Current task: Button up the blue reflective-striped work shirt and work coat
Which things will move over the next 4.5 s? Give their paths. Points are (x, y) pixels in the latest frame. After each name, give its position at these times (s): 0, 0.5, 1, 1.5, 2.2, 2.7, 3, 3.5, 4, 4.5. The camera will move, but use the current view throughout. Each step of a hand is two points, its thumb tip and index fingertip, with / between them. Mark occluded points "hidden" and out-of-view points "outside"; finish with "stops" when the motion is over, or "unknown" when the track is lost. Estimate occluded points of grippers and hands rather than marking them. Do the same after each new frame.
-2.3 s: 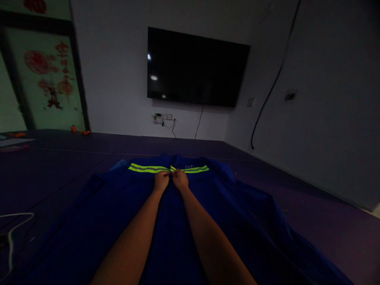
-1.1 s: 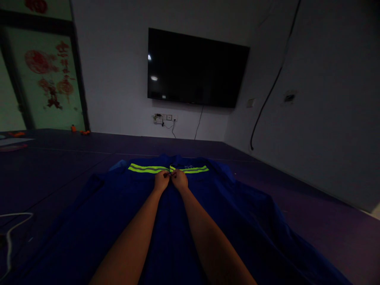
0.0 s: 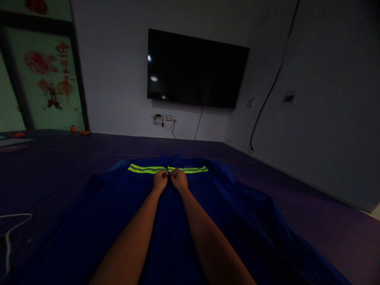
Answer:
left hand: (166, 175)/(169, 175) (166, 175)/(169, 176) (168, 174)/(169, 178) (166, 175)/(168, 179) (168, 176)/(169, 179) (168, 177)/(169, 179) (168, 176)/(168, 179) (165, 179)/(170, 170) (166, 193)/(169, 182) unknown
right hand: (172, 176)/(171, 174) (173, 176)/(172, 175) (173, 175)/(172, 175) (174, 177)/(172, 176) (174, 175)/(172, 175) (173, 175)/(172, 175) (173, 174)/(171, 175) (176, 179)/(170, 173) (176, 192)/(172, 180) (172, 191)/(173, 193)

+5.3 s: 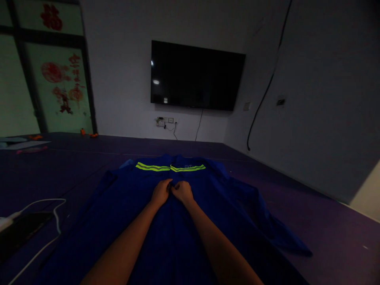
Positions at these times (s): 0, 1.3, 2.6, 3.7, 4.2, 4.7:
left hand: (167, 188)/(173, 180) (167, 187)/(170, 188) (168, 187)/(171, 188) (167, 188)/(171, 188) (170, 186)/(170, 189) (168, 187)/(169, 189)

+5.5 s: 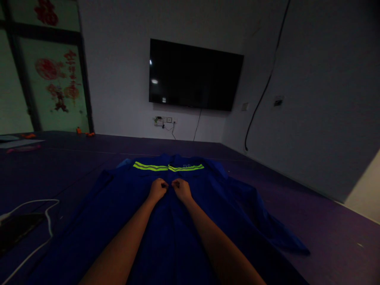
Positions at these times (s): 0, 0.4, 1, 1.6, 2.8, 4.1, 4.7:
blue work shirt with yellow reflective stripes: (171, 211) (171, 211) (171, 212) (172, 212) (173, 227) (171, 221) (170, 222)
left hand: (166, 188)/(168, 188) (167, 187)/(169, 188) (167, 188)/(170, 187) (169, 189)/(170, 187) (165, 213)/(169, 208) (164, 210)/(169, 212) (166, 209)/(170, 210)
right hand: (173, 185)/(171, 184) (172, 187)/(171, 188) (172, 186)/(171, 188) (172, 185)/(171, 189) (175, 210)/(175, 199) (174, 209)/(172, 210) (172, 211)/(171, 211)

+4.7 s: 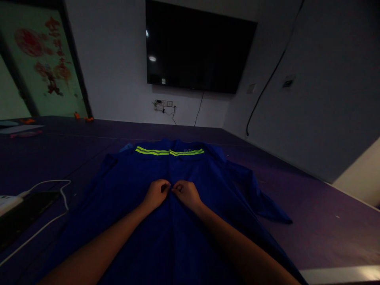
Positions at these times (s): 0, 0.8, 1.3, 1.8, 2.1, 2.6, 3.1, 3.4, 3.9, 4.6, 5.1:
left hand: (168, 188)/(172, 189) (167, 188)/(173, 185) (169, 188)/(173, 183) (168, 189)/(173, 186) (169, 190)/(172, 193) (168, 191)/(170, 193) (170, 193)/(170, 191) (170, 193)/(171, 191) (171, 189)/(167, 193) (170, 232)/(171, 226) (172, 232)/(170, 226)
right hand: (173, 190)/(173, 190) (173, 192)/(173, 190) (173, 190)/(173, 190) (174, 190)/(173, 191) (174, 191)/(173, 193) (174, 191)/(173, 193) (173, 188)/(174, 191) (174, 189)/(176, 193) (176, 188)/(178, 190) (180, 232)/(190, 231) (188, 224)/(193, 222)

